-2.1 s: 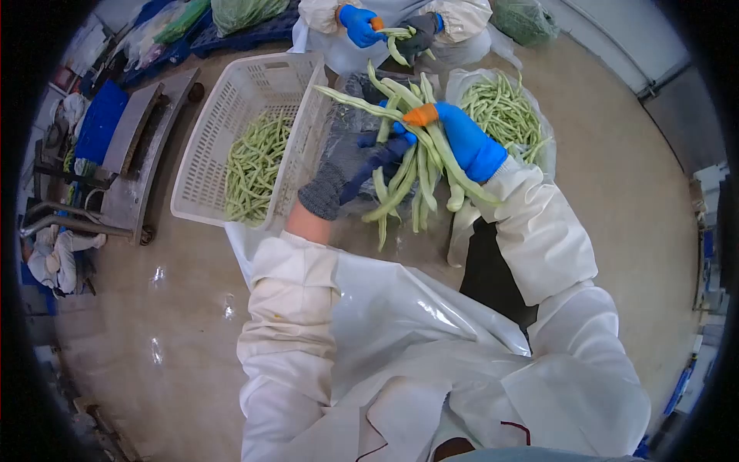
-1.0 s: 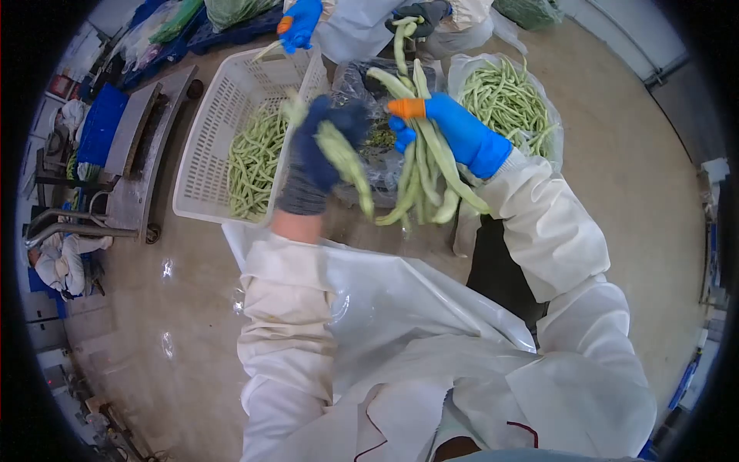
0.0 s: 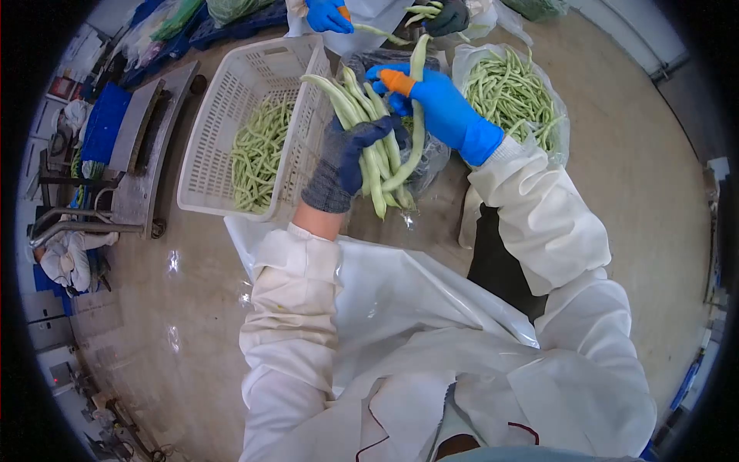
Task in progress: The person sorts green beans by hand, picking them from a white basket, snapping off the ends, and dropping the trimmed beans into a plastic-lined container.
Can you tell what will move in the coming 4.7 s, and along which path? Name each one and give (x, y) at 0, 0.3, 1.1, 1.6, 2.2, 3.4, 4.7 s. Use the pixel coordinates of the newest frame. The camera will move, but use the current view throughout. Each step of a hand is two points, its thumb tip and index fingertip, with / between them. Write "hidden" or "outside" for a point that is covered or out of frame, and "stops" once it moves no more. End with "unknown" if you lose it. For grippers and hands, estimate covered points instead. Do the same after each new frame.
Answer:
bunch of green beans: (369, 139) (353, 131) (347, 137) (334, 123) (320, 120) (339, 117) (257, 138)
left hand: (383, 124)/(384, 107) (355, 102)/(362, 91) (360, 123)/(366, 101) (358, 123)/(343, 98) (338, 106)/(325, 88) (365, 126)/(343, 99) (219, 125)/(223, 78)
right hand: (384, 78)/(375, 84) (376, 111)/(378, 102) (380, 144)/(367, 120) (379, 120)/(362, 97) (380, 102)/(374, 98) (362, 119)/(362, 109) (414, 110)/(409, 108)

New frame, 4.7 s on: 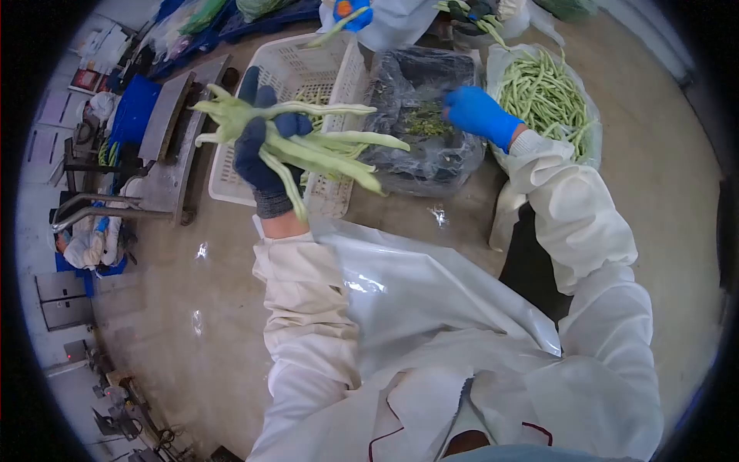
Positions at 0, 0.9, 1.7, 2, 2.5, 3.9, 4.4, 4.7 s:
bunch of green beans: (294, 136) (320, 132) (311, 121) (307, 125) (286, 131) (295, 133) (286, 132) (366, 132)
left hand: (255, 123)/(259, 76) (307, 111)/(315, 70) (312, 104)/(302, 79) (295, 99)/(296, 70) (251, 106)/(252, 90) (304, 112)/(293, 101) (295, 114)/(279, 103) (387, 133)/(379, 110)
right hand: (450, 111)/(445, 108) (398, 126)/(378, 117) (416, 81)/(399, 82) (393, 119)/(382, 125) (403, 126)/(389, 126) (423, 107)/(416, 97) (424, 102)/(413, 85) (412, 102)/(397, 84)

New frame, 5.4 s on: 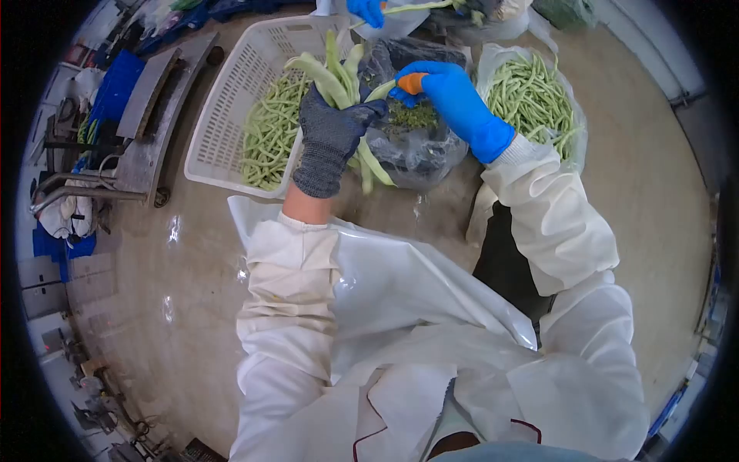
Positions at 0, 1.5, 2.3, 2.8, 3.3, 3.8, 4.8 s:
bunch of green beans: (348, 104) (354, 99) (311, 108) (219, 122) (336, 108) (350, 103) (274, 103)
left hand: (380, 106)/(355, 76) (381, 106)/(366, 86) (301, 77)/(300, 40) (198, 104)/(192, 90) (354, 97)/(352, 71) (371, 111)/(350, 87) (259, 83)/(248, 69)
right hand: (410, 84)/(395, 82) (405, 103)/(395, 92) (417, 97)/(410, 93) (442, 77)/(431, 54) (397, 72)/(383, 53) (417, 77)/(405, 64) (380, 106)/(374, 93)

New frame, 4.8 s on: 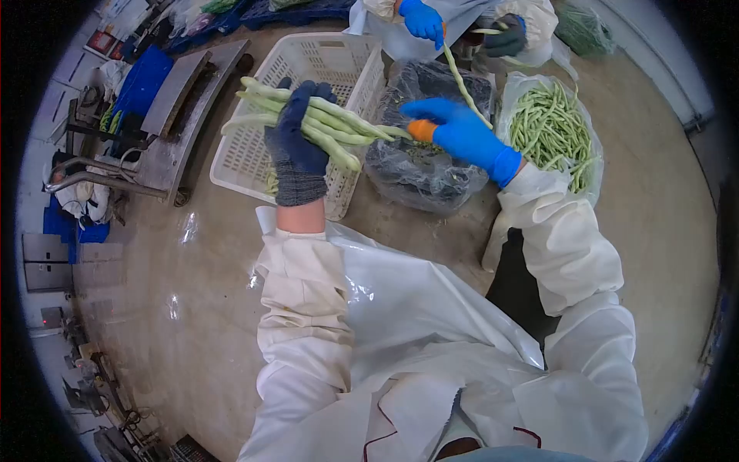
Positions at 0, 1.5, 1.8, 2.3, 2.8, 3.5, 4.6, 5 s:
bunch of green beans: (314, 119) (368, 125) (265, 134) (319, 123) (387, 138) (376, 131) stops
left hand: (303, 98)/(290, 82) (383, 107)/(375, 84) (240, 112)/(238, 89) (333, 106)/(329, 85) (416, 145)/(408, 130) (401, 132)/(397, 111) (404, 118)/(407, 110) (399, 113)/(390, 82)
right hand: (415, 132)/(409, 118) (435, 126)/(429, 117) (480, 133)/(482, 133) (444, 112)/(434, 94) (440, 118)/(427, 107) (447, 126)/(437, 114) (447, 106)/(423, 111) (434, 127)/(418, 129)

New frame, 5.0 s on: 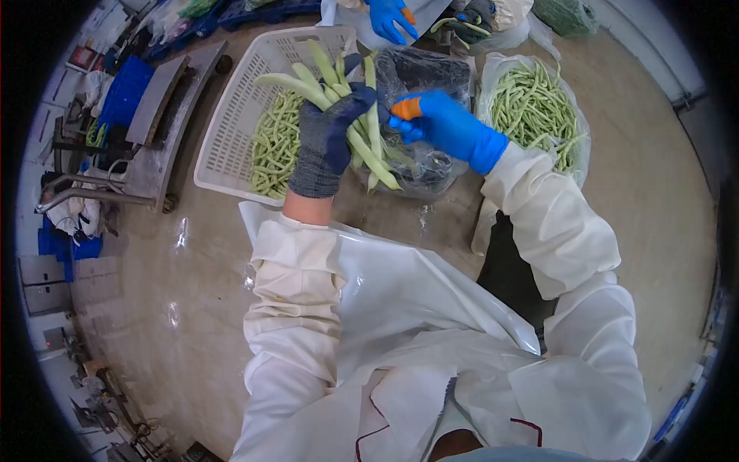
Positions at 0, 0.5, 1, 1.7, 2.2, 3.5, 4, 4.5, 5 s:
bunch of green beans: (346, 113) (357, 119) (265, 117) (283, 114) (337, 103) (241, 131) (346, 122) (346, 115) (321, 113)
left hand: (365, 98)/(356, 68) (379, 117)/(377, 103) (272, 92)/(254, 79) (282, 92)/(263, 85) (354, 105)/(336, 82) (238, 105)/(226, 91) (370, 120)/(374, 100) (364, 96)/(371, 89) (345, 95)/(345, 88)
right hand: (403, 109)/(388, 112) (410, 87)/(398, 76) (414, 126)/(407, 128) (392, 119)/(373, 108) (403, 103)/(401, 97) (440, 102)/(441, 97) (403, 91)/(388, 67) (391, 143)/(382, 130) (395, 115)/(411, 111)

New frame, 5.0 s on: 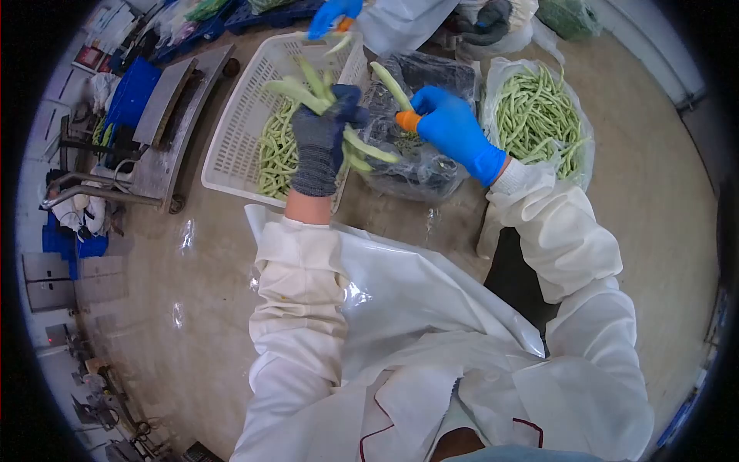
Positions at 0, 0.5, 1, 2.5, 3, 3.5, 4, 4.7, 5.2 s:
bunch of green beans: (329, 115) (357, 124) (373, 130) (372, 121) (359, 121) (338, 113) (224, 128) (324, 108) (346, 101)
left hand: (352, 98)/(352, 91) (383, 116)/(375, 108) (394, 134)/(389, 125) (392, 127)/(388, 117) (380, 123)/(372, 115) (357, 102)/(354, 85) (244, 110)/(229, 108) (313, 79)/(318, 62) (365, 85)/(368, 71)
right hand: (401, 118)/(417, 114) (400, 123)/(399, 103) (417, 110)/(406, 99) (400, 122)/(395, 109) (421, 112)/(409, 99) (415, 113)/(401, 111) (444, 105)/(434, 88) (390, 137)/(384, 138) (386, 129)/(380, 131)

